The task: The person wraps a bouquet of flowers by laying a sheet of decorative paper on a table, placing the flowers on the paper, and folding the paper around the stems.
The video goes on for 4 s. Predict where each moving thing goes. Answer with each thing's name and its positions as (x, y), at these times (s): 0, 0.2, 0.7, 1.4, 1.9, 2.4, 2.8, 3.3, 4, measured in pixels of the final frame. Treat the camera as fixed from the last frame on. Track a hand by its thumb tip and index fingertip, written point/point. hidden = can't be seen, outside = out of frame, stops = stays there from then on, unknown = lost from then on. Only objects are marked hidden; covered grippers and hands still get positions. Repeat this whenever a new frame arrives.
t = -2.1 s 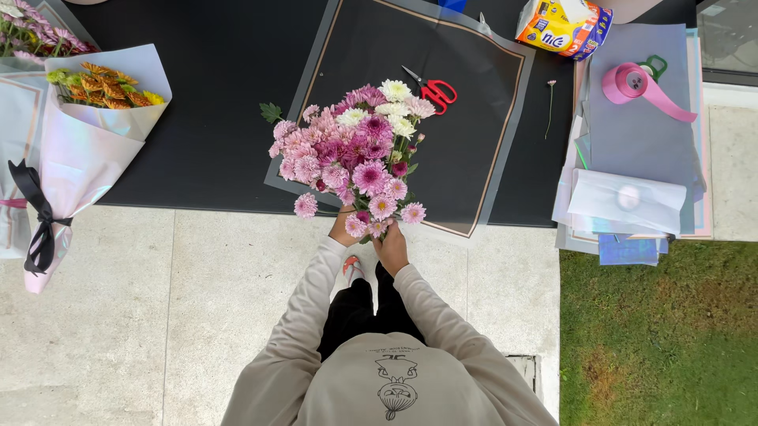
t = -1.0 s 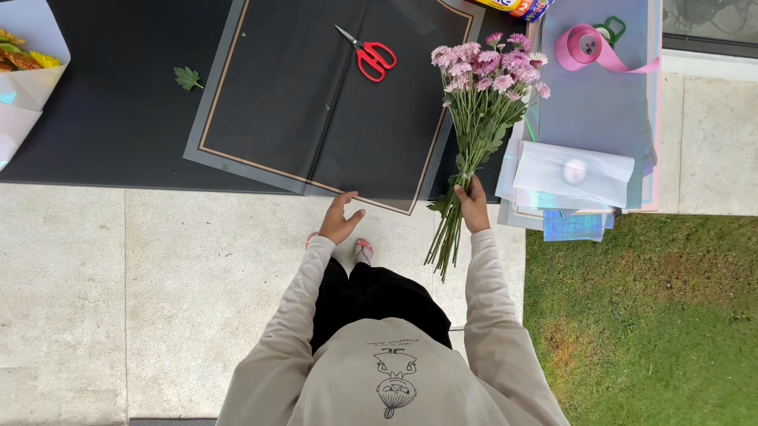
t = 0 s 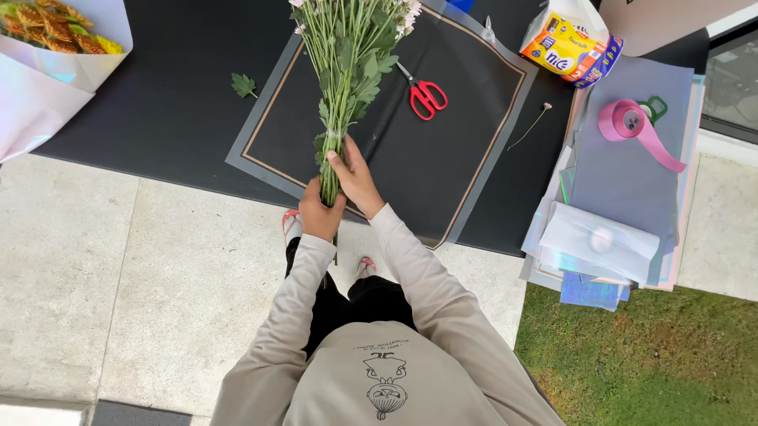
bunch of pink and white flowers: (338, 112) (218, 76) (199, 56) (185, 49) stops
black wrapping paper with gold border: (391, 118) (391, 118) (391, 118) (398, 114) (394, 116) (407, 119) (415, 112) (409, 122) (418, 123)
red-handled scissors: (422, 93) (422, 93) (422, 93) (422, 93) (422, 93) (422, 93) (422, 93) (515, 124) (530, 151)
loose green leaf: (243, 85) (243, 85) (203, 69) (437, 193) (522, 178) stops
left hand: (337, 189)/(326, 174) (234, 156)/(227, 142) (205, 132)/(198, 122) (315, 162)/(318, 135) (408, 180)/(398, 146) (501, 203)/(511, 195) (373, 108)/(359, 83) (315, 132)/(284, 126) (397, 158)/(392, 157)
right hand: (331, 152)/(342, 129) (292, 130)/(285, 115) (252, 106)/(245, 100) (444, 201)/(445, 204) (513, 189)/(533, 194) (495, 209)/(497, 203) (441, 134)/(445, 114) (497, 136)/(525, 129) (386, 148)/(401, 127)

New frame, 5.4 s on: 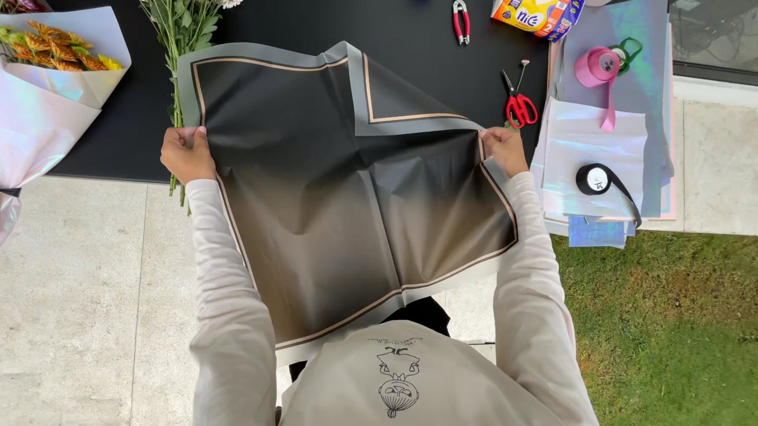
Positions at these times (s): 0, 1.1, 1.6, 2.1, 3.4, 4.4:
black wrapping paper with gold border: (365, 183) (285, 29) outside (294, 23) (344, 72) (333, 81)
left hand: (201, 130)/(194, 134) (225, 93)/(177, 59) (275, 94)/(279, 87) (354, 65)/(340, 49) (344, 124)/(317, 98) (354, 206)/(369, 185)
right hand: (482, 132)/(478, 134) (354, 14)/outside (279, 82)/(271, 47) (338, 54)/(340, 53) (430, 125)/(437, 98) (425, 151)/(419, 127)

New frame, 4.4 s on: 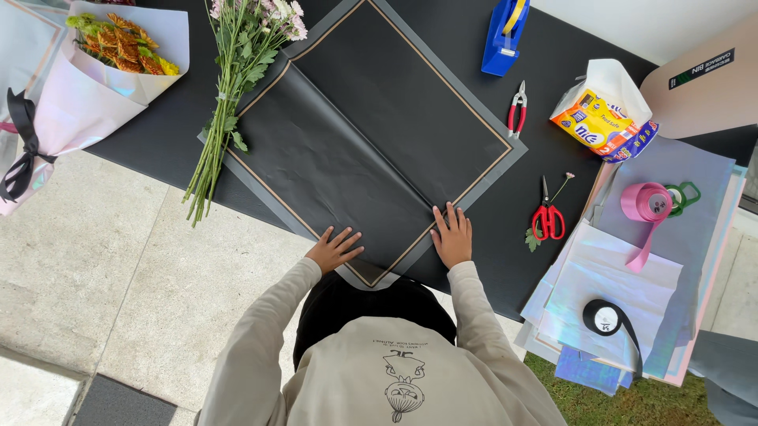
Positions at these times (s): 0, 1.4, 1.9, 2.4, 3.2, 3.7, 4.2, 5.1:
black wrapping paper with gold border: (365, 136) (357, 160) (390, 83) (373, 54) (356, 106) (396, 126) (429, 137) (383, 126)
left hand: (347, 258)/(366, 246) (168, 131)/(137, 99) (288, 118)/(224, 91) (314, 101)/(298, 76) (343, 220)/(356, 212) (407, 248)/(401, 240) (347, 170)/(344, 139) (365, 192)/(360, 165)
right hand: (433, 229)/(434, 206) (491, 174)/(477, 186) (528, 44)/(528, 47) (472, 57)/(471, 60) (469, 68)/(484, 23) (408, 200)/(419, 182) (482, 239)/(484, 224) (423, 164)/(437, 138)

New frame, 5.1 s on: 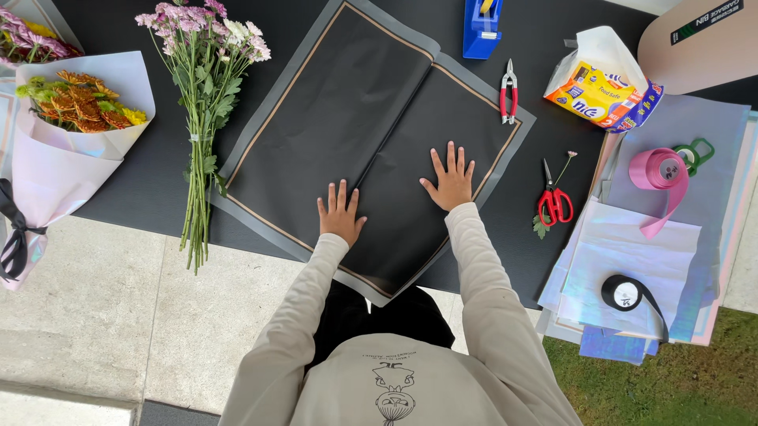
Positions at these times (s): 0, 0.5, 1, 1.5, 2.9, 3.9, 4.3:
bunch of pink and white flowers: (203, 121) (203, 121) (203, 121) (203, 121) (203, 121) (213, 115) (198, 99)
black wrapping paper with gold border: (373, 148) (378, 154) (386, 187) (385, 181) (361, 146) stops
left hand: (366, 217)/(356, 190) (364, 221)/(352, 185) (375, 220)/(350, 188) (363, 225)/(360, 180) (327, 204)/(305, 181) (227, 198)/(206, 187) (220, 195)/(193, 176)
right hand: (420, 178)/(431, 149) (436, 225)/(450, 201) (427, 273)/(434, 261) (505, 208)/(519, 209) (402, 215)/(414, 188) (203, 170)/(214, 155) (191, 160)/(203, 138)

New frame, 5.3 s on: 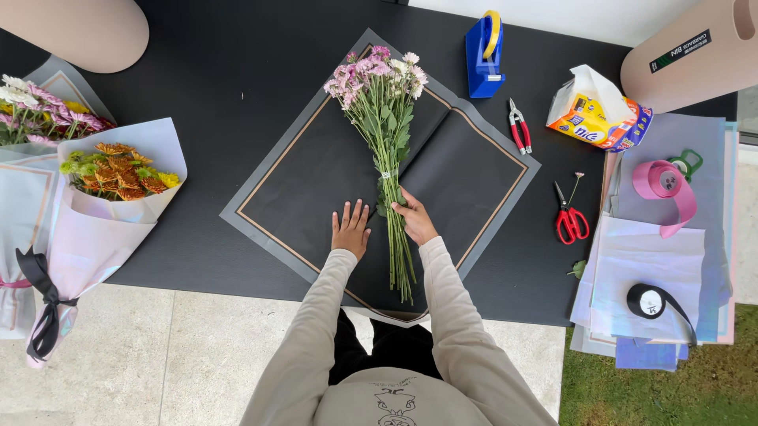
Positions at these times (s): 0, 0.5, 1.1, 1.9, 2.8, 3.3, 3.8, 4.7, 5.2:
bunch of pink and white flowers: (386, 160) (388, 161) (388, 156) (380, 144) (382, 151) (382, 145) (381, 146) (378, 140) (372, 149)
left hand: (369, 229)/(369, 205) (373, 217)/(370, 200) (355, 144)/(352, 139) (366, 115)/(358, 111) (361, 124)/(357, 120) (363, 117)/(361, 113) (356, 116)/(353, 116) (364, 187)/(361, 176) (366, 234)/(363, 219)
right hand: (392, 201)/(398, 184) (391, 201)/(394, 189) (408, 135)/(411, 136) (389, 108)/(395, 108) (398, 118)/(402, 116) (398, 98)/(400, 95) (397, 105)/(403, 102) (381, 196)/(399, 189) (372, 236)/(391, 214)

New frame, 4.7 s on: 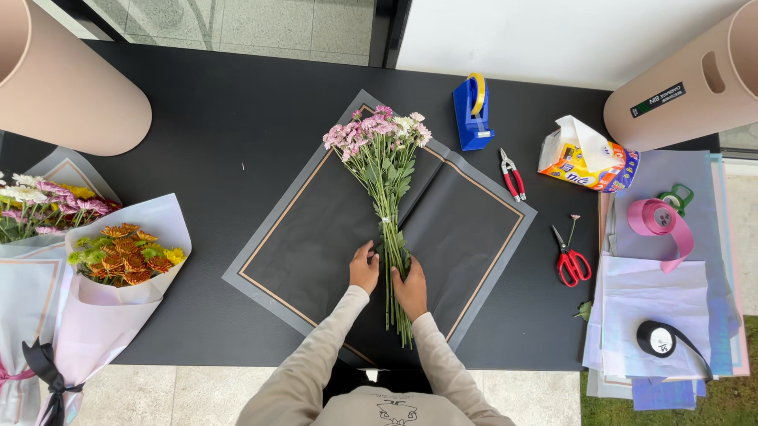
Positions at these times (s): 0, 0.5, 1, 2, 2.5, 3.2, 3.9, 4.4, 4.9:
bunch of pink and white flowers: (387, 207) (381, 214) (379, 217) (387, 215) (387, 215) (384, 221) (380, 220) (383, 226) (385, 230)
left hand: (375, 253)/(371, 240) (380, 300)/(376, 283) (389, 307)/(384, 299) (400, 374)/(395, 339) (374, 401)/(386, 368) (411, 318)/(382, 297) (401, 310)/(383, 289) (406, 324)/(413, 303) (394, 319)/(405, 311)
right hand: (395, 265)/(412, 255) (387, 304)/(405, 280) (391, 322)/(405, 296) (412, 393)/(411, 354) (411, 389)/(402, 374) (420, 390)/(399, 381) (411, 381)/(394, 377) (416, 382)/(398, 371) (411, 336)/(409, 333)

